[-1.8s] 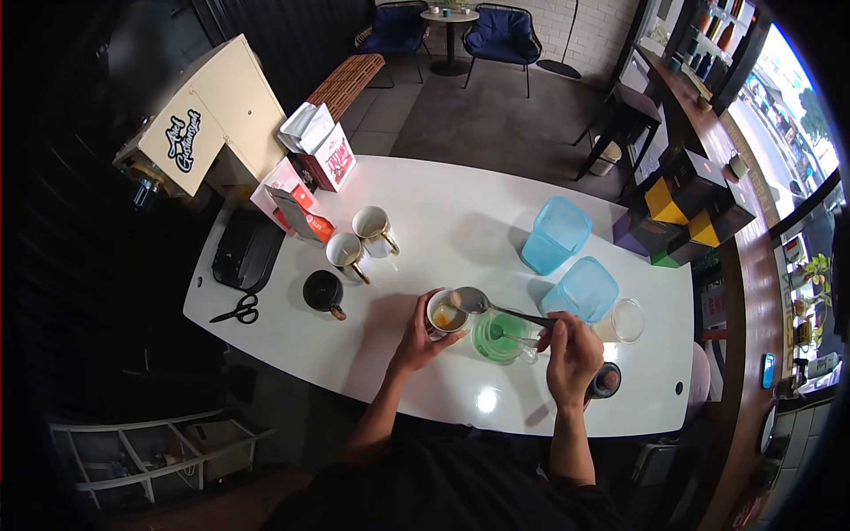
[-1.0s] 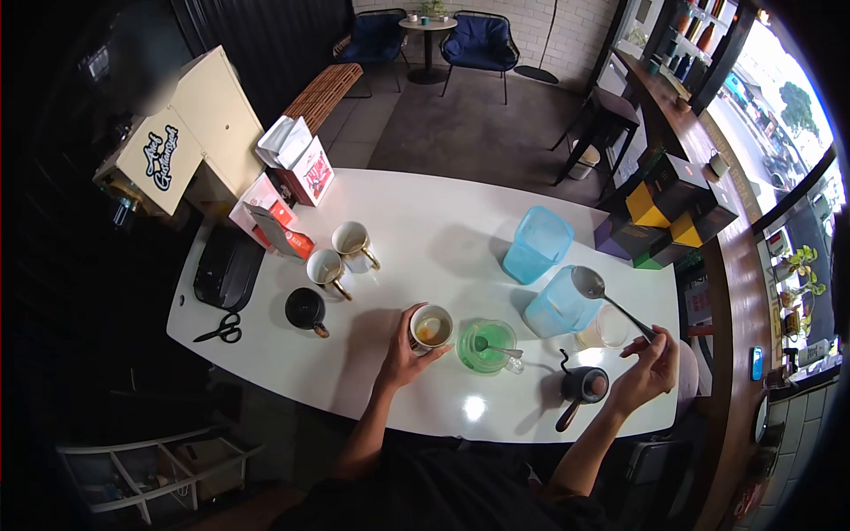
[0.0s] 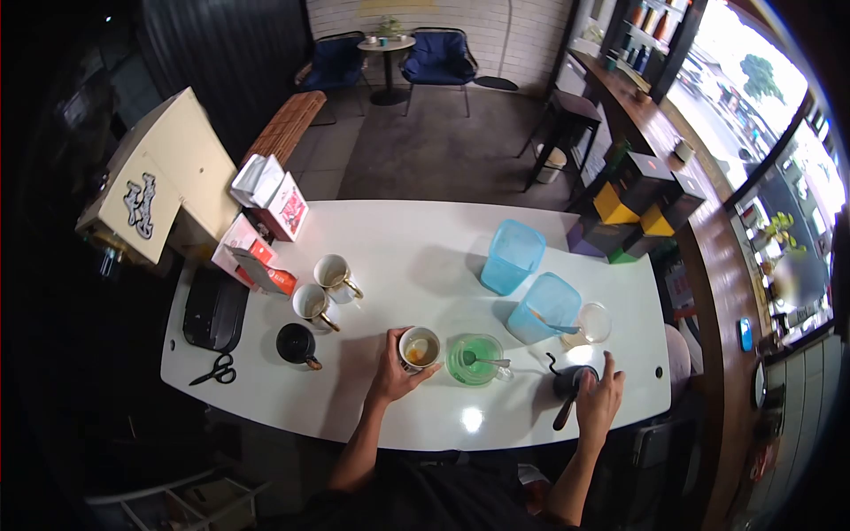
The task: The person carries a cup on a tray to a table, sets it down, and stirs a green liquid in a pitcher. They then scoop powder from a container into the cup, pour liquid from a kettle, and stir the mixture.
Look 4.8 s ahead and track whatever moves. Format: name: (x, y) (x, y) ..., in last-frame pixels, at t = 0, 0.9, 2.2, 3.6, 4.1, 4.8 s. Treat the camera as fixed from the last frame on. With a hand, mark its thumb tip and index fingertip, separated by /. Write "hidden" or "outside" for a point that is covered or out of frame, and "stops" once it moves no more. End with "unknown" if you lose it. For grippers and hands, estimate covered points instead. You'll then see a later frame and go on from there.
white cup: (418, 348) (433, 375) (444, 386) stops
black gooseneck kettle: (572, 384) (581, 393) (479, 393) (483, 395) (477, 395) (476, 394)
left hand: (437, 364)/(413, 328) (447, 390)/(429, 350) (453, 404)/(454, 367) stops
right hand: (589, 371)/(610, 350) (563, 406)/(599, 376) (519, 430)/(543, 382) (511, 432)/(526, 383) stops

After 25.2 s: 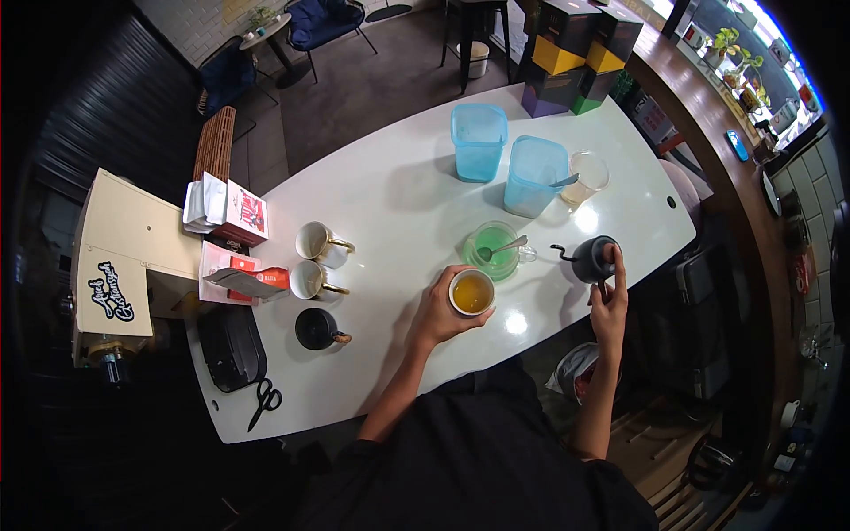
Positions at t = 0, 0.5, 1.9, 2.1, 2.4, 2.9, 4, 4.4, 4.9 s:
black gooseneck kettle: (594, 259) (596, 245) stops
small metal spoon: (503, 248) (503, 248) (494, 245) (498, 241) (524, 244) (492, 301) (482, 291) stops
right hand: (594, 286)/(616, 243) (594, 266)/(615, 228) (501, 244)/(504, 238) (504, 245)/(504, 236) (544, 252)/(540, 241) (507, 300)/(506, 295) (490, 291)/(489, 280) (490, 290)/(487, 282) (488, 296)/(482, 284)

